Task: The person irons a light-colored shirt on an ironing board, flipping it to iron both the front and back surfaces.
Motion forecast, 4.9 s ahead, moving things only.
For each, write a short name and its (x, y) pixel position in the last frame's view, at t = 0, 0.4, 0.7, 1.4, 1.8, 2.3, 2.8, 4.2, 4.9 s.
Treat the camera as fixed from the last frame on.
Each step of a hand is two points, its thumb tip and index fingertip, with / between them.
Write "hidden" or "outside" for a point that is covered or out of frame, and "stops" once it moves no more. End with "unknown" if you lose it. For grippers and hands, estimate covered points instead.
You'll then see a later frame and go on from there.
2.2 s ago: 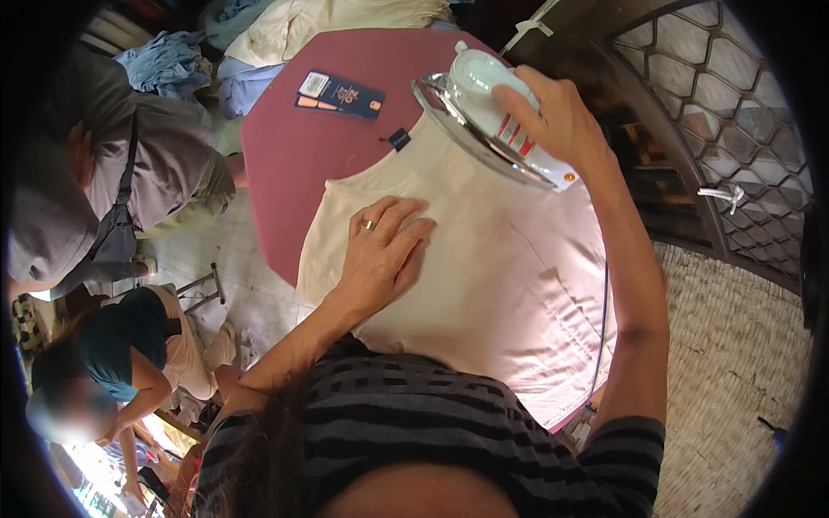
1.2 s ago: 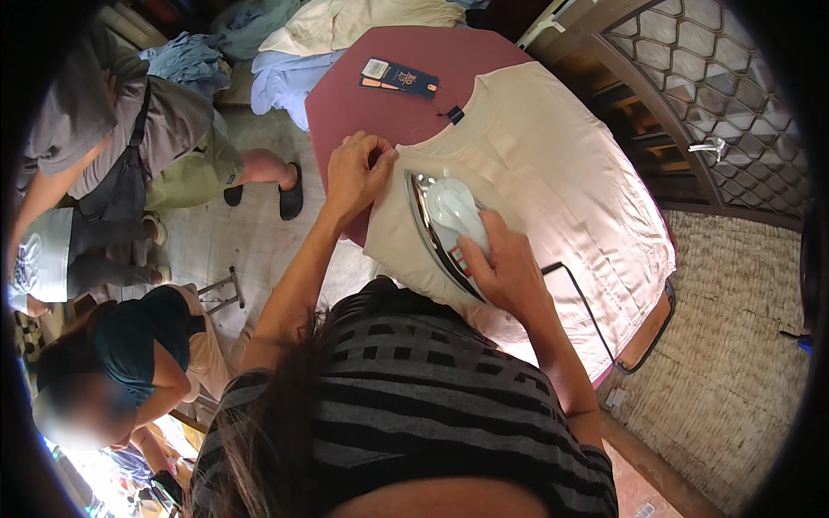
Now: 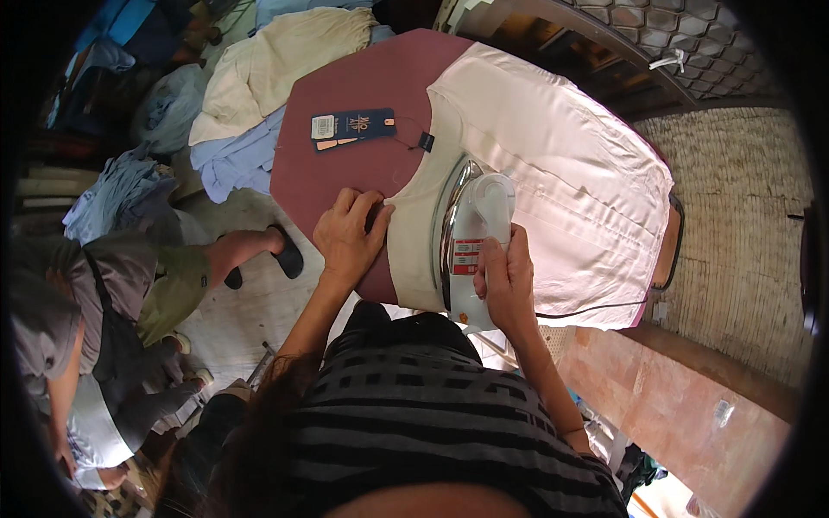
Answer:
white electric iron: (475, 240) (475, 250) (479, 219) (524, 261) (603, 247) (598, 216) (581, 184) (564, 148) (611, 160)
left hand: (388, 209)/(378, 201) (392, 210)/(382, 205) (390, 208)/(380, 202) (383, 207)/(376, 201) (490, 145)/(490, 134) (493, 157)/(489, 152) (487, 148)/(487, 145) (477, 125)/(478, 113) (513, 173)/(514, 150)
right hand: (487, 240)/(488, 235) (487, 257)/(489, 250) (500, 215)/(496, 215) (546, 268)/(543, 256) (616, 248)/(618, 244) (611, 217)/(617, 210) (598, 187)/(600, 177) (575, 138)/(573, 132) (619, 140)/(616, 141)

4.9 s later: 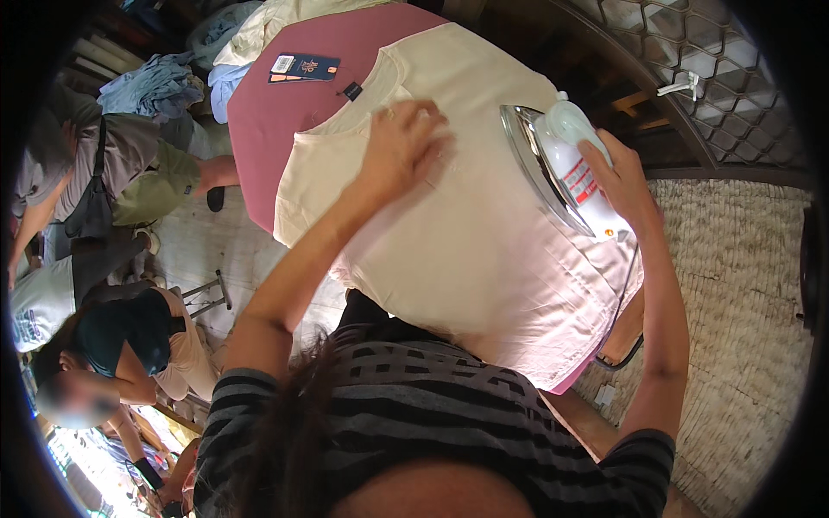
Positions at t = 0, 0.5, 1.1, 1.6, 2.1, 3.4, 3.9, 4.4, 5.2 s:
white electric iron: (567, 168) (527, 174) (497, 165) (490, 155) (479, 221) (517, 334) (565, 305) (637, 353) (649, 323)
cream shirt with hang tag: (466, 207) (466, 207) (466, 207) (466, 207) (466, 207) (466, 207) (466, 207) (466, 207) (486, 205)
left hand: (440, 153)/(444, 126) (473, 275)/(485, 236) (370, 189)/(356, 143) (371, 188)/(353, 141) (307, 152)/(291, 144) (414, 210)/(426, 173) (457, 214)/(466, 168) (385, 307)/(387, 292) (398, 315)/(402, 295)
right hand: (579, 144)/(582, 151) (547, 170)/(559, 168) (519, 165)/(534, 160) (511, 155)/(525, 149) (498, 217)/(504, 198) (536, 331)/(542, 327) (580, 309)/(588, 303) (659, 340)/(650, 344) (614, 169)/(633, 151)

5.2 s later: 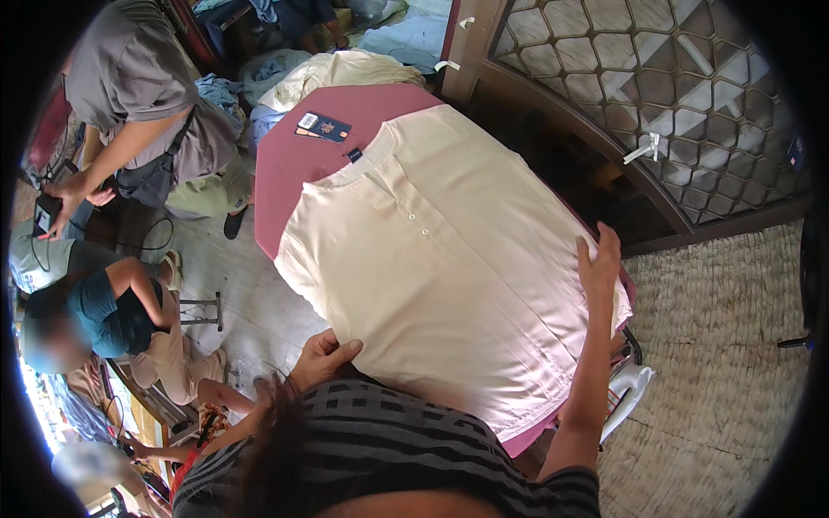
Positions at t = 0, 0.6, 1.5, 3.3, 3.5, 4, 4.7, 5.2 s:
cream shirt with hang tag: (453, 265) (407, 253) (387, 359) (477, 512) (481, 504) (485, 480) (439, 429) (443, 427)
left hand: (357, 343)/(365, 330) (208, 230)/(222, 209) (132, 249)/(132, 218) (537, 455)/(546, 462) (547, 443)/(553, 449) (502, 430)/(499, 438) (422, 348)/(421, 355) (412, 400)/(407, 384)
right hand: (581, 240)/(602, 223) (498, 203)/(503, 203) (634, 505)/(678, 487) outside outside outside (384, 482)/(388, 483) (457, 458)/(468, 460)

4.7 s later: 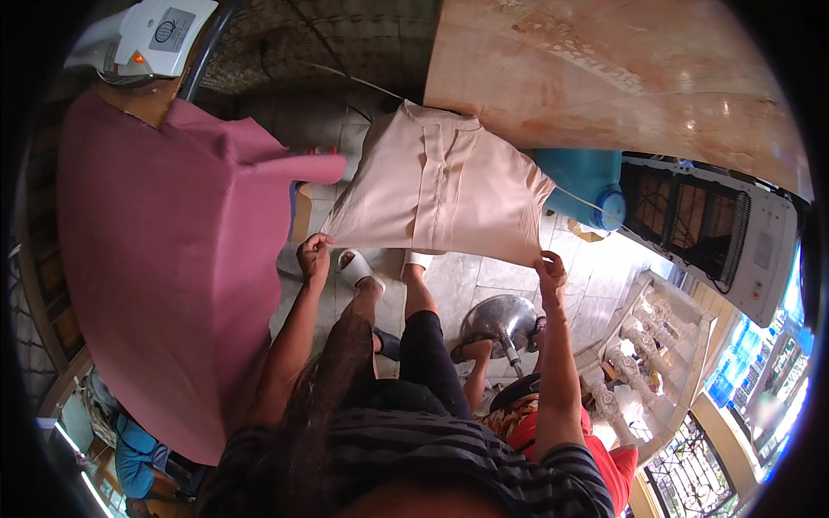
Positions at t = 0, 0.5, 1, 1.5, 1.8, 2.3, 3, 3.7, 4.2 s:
left hand: (320, 242)/(328, 241) (395, 237)/(382, 241) (404, 244)/(393, 247) (400, 249)/(387, 251) (401, 251)/(385, 244) (437, 284)/(447, 255) (441, 175)/(448, 164) (454, 159)/(457, 140) (408, 215)/(390, 182)
right hand: (535, 260)/(540, 252) (481, 159)/(484, 140) (462, 136)/(464, 130) (449, 135)/(450, 132) (447, 137)/(448, 133) (448, 129)/(449, 125) (447, 246)/(450, 252) (447, 251)/(442, 258) (491, 239)/(476, 238)

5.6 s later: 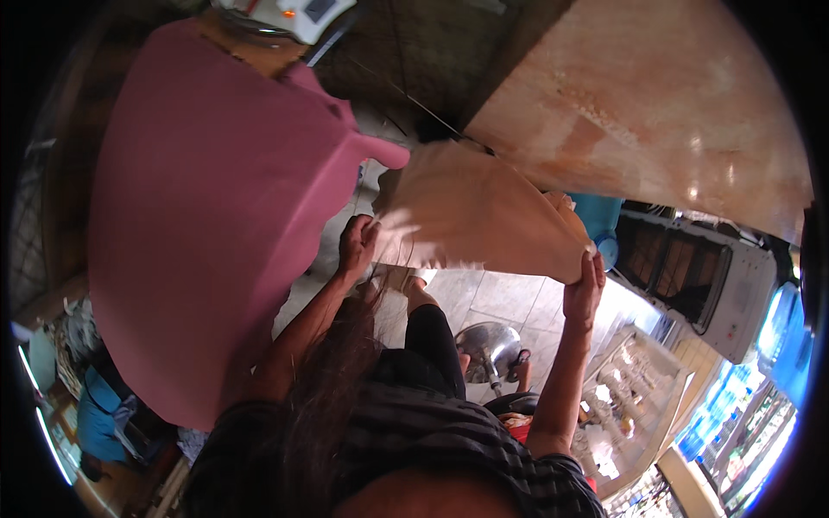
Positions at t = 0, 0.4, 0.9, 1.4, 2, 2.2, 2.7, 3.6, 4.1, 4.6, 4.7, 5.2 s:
white electric iron: (285, 16) (285, 16) (285, 16) (285, 16) (285, 16) (285, 16) (285, 16) (285, 16) outside outside (199, 41) (148, 277)
cream shirt with hang tag: (479, 214) (470, 239) (156, 296) (79, 441) (182, 283) (213, 252) (234, 229) (229, 236) stops
left hand: (378, 225)/(372, 224) (252, 318)/(262, 294) (148, 503)/(121, 480) unknown
right hand: (588, 255)/(584, 240) (693, 287)/(697, 239) unknown

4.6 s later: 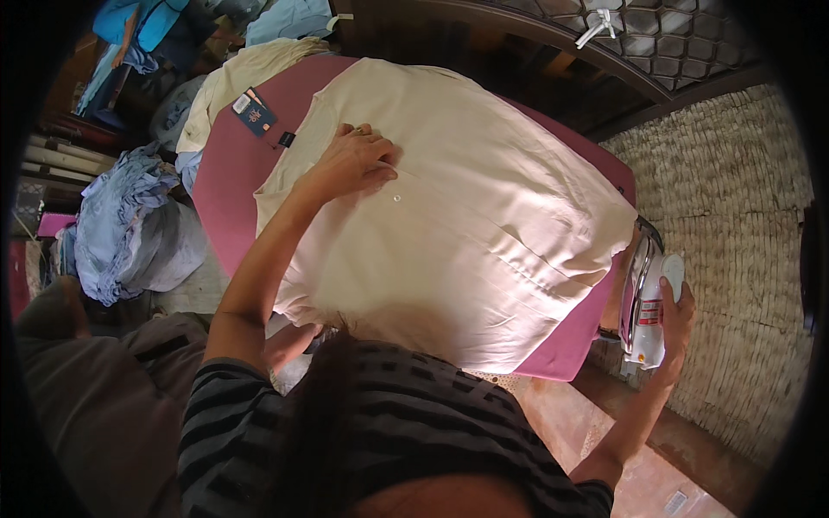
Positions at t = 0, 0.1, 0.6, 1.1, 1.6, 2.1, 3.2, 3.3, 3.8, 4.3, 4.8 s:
white electric iron: (650, 308) (640, 298) (462, 229) (431, 186) (427, 176) (414, 169) (431, 171) (447, 170) (536, 185) (383, 103) (313, 140)
left hand: (389, 176)/(384, 166) (388, 176)/(381, 167) (390, 164)/(394, 163) (366, 147)/(370, 139) (362, 139)/(364, 133) (351, 133)/(363, 119) (333, 139)/(327, 135) (337, 137)/(330, 128) (440, 251)/(434, 199) (352, 215)/(336, 187) (274, 185)/(265, 188)
right hand: (663, 279)/(665, 284) (649, 280)/(656, 276) (456, 235)/(490, 216) (430, 191)/(468, 176) (427, 183)/(465, 165) (420, 175)/(449, 151) (423, 162)/(451, 145) (443, 158)/(467, 144) (558, 152)/(560, 149) (397, 84)/(415, 71) (339, 146)/(341, 108)

